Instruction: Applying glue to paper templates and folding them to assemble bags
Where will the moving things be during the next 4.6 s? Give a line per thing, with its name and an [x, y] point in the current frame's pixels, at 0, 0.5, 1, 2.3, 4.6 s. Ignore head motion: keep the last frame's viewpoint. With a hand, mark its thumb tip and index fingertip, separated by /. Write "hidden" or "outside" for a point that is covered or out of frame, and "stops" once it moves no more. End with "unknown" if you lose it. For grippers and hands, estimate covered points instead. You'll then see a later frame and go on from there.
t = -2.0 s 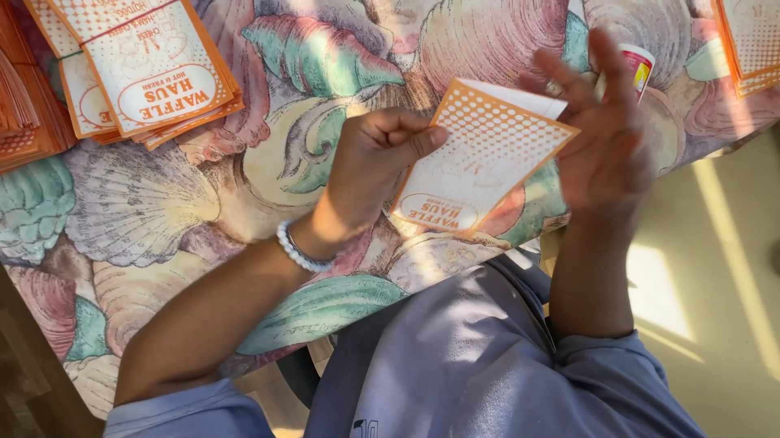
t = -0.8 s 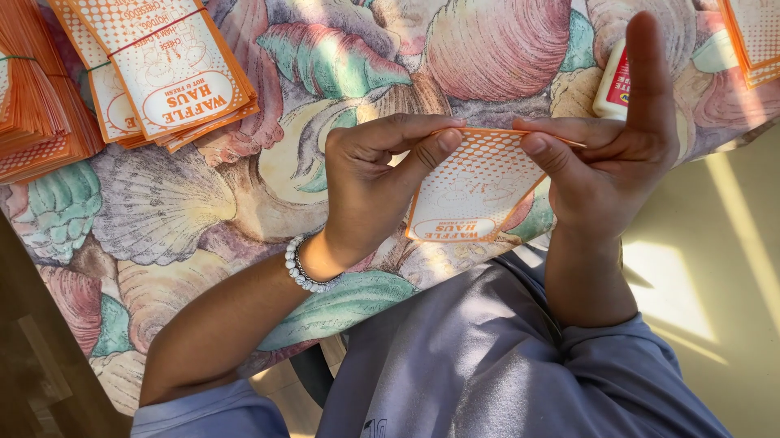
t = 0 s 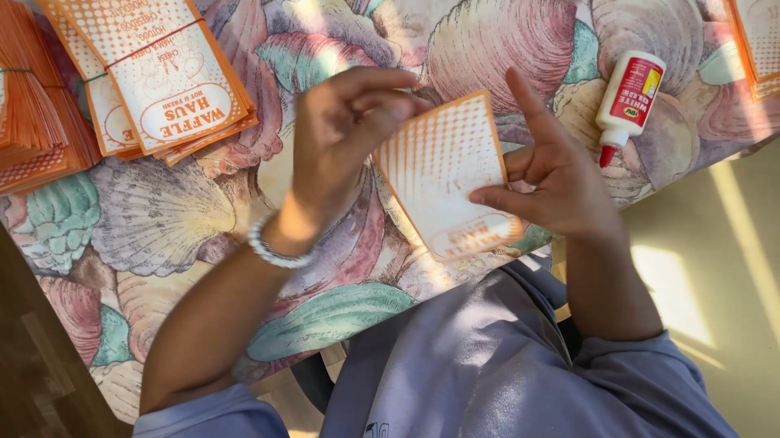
folded orange and white paper bag: [447, 176] [489, 151] [483, 151] [463, 133] [769, 30]
left hand: [407, 106]/[418, 83] [429, 115]/[427, 116] [406, 102]/[411, 102] [420, 185]/[421, 135] unknown
right hand: [475, 198]/[518, 74] [551, 148]/[620, 71] [570, 134]/[654, 66] [474, 112]/[457, 98] [773, 54]/outside

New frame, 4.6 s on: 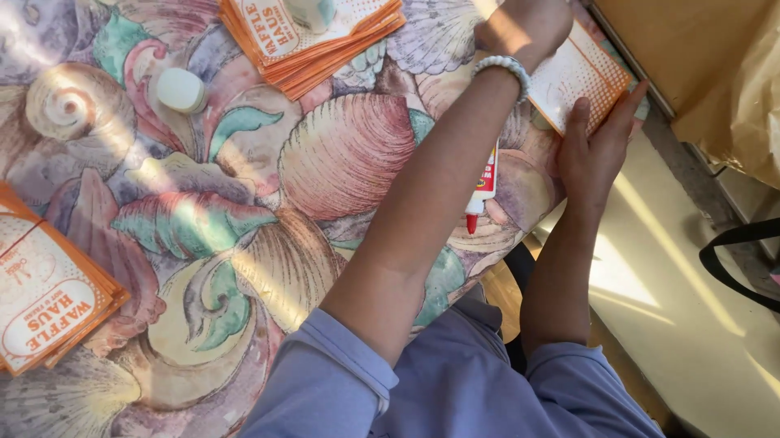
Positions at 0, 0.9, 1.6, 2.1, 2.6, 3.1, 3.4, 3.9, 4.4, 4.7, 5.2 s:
thin stack of orange paper bags: [585, 85] [304, 110] [297, 134] [305, 92] [313, 52] [321, 13] hidden hidden hidden hidden hidden
thick stack of orange paper bags: [312, 39] [312, 39] [312, 39] [312, 39] [312, 39] [308, 33] [308, 32] [306, 38] [222, 189] [200, 232] [204, 229]
right hand: [585, 102]/[646, 82] [324, 126]/[337, 45] [323, 148]/[320, 86] unknown

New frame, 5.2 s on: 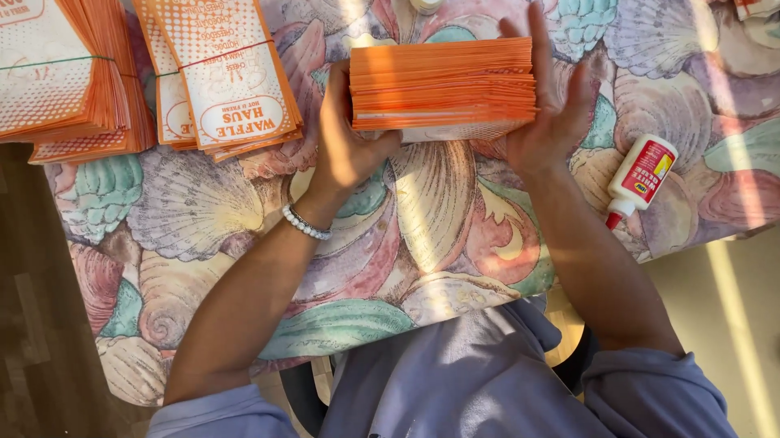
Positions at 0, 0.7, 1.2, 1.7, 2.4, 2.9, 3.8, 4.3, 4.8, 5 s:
thick stack of orange paper bags: [442, 88] [441, 105] [445, 108] [443, 108] [452, 101] [450, 102] [451, 99] [447, 100] [451, 115] [453, 126]
folded orange and white paper bag: hidden hidden hidden hidden hidden [505, 131] [475, 129] [501, 114] [567, 22] [478, 38]
left hand: [401, 129]/[378, 67] [407, 139]/[376, 82] [406, 136]/[387, 86] [407, 130]/[389, 91] [414, 130]/[390, 75] [415, 134]/[388, 76] [430, 148]/[376, 51] [418, 136]/[376, 51] [417, 141]/[386, 79] [401, 124]/[398, 112]
right hand: [576, 73]/[529, 12] [369, 190]/[364, 107] [631, 69]/[567, 7] [527, 137]/[524, 41] [615, 89]/[552, 34] [547, 123]/[554, 115] [571, 121]/[570, 126] [609, 101]/[609, 114] [675, 6]/[637, 7] [599, 20]/[586, 27]

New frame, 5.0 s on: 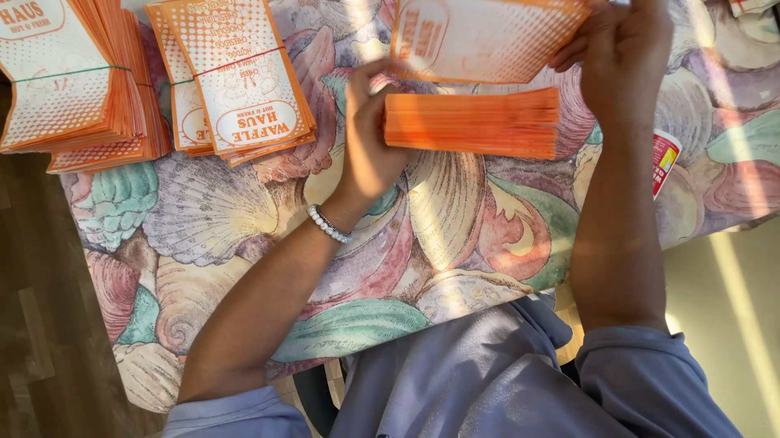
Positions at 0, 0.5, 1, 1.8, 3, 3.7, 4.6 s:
thick stack of orange paper bags: [472, 122] [469, 124] [472, 129] [474, 99] [474, 98] [456, 92] [477, 87]
folded orange and white paper bag: [487, 39] [465, 89] [476, 81] hidden hidden hidden hidden
left hand: [417, 123]/[415, 111] [401, 124]/[412, 102] [417, 122]/[420, 94] [431, 108]/[408, 57] [426, 127]/[418, 60] [434, 130]/[414, 75] [443, 122]/[420, 72]
right hand: [606, 17]/[594, 25] [527, 85]/[528, 64] [525, 60]/[530, 66] unknown

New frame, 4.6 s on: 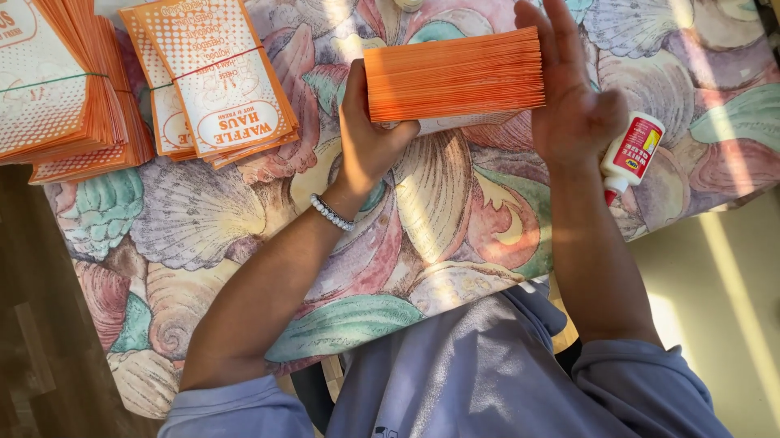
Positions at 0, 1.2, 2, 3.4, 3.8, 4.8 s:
thick stack of orange paper bags: [453, 79] [468, 88] [447, 108] [467, 98] [326, 208] [387, 195]
bundle of Waffle Haus menu bags: [217, 75] [217, 75] [217, 75] [217, 75] [217, 75] outside
red rubber band: [217, 63] [217, 63] [217, 63] [217, 63] [217, 63] outside
left hand: [421, 116]/[396, 66] [416, 123]/[394, 69] [397, 98]/[398, 89] [459, 118]/[423, 96] [301, 218]/[285, 163] [411, 163]/[369, 161]
right hand: [594, 95]/[546, 3] [535, 90]/[532, 46] [482, 110]/outside [494, 115]/[497, 21] [413, 15]/outside outside

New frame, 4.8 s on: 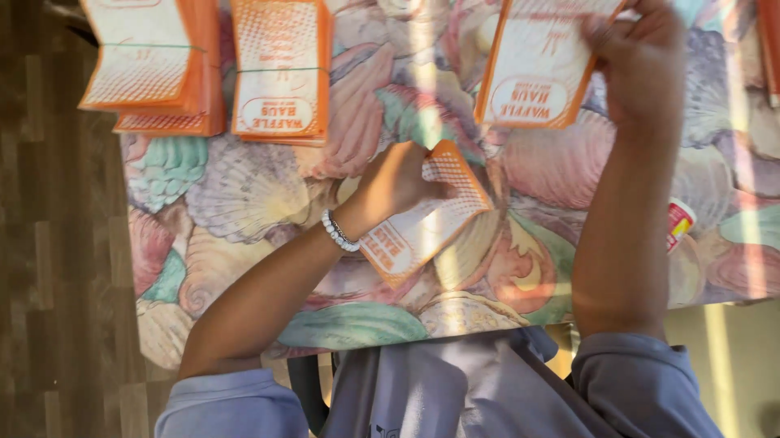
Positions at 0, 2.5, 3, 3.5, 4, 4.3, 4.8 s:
bundle of Waffle Haus menu bags: [542, 55] [479, 51] [444, 32] [469, 36] [496, 41] [504, 46] [489, 66]
small white-capped jar: [497, 35] [497, 35] [497, 35] [555, 27] [562, 32] [555, 50] [542, 40]
red rubber band: [555, 17] hidden hidden hidden [609, 140] [609, 140] hidden
right hand: [582, 18]/[616, 29] [504, 55]/[514, 59] [551, 23]/[544, 11] [568, 22]/outside [532, 30]/[545, 16] [492, 70]/[543, 16] [501, 66]/[543, 28]

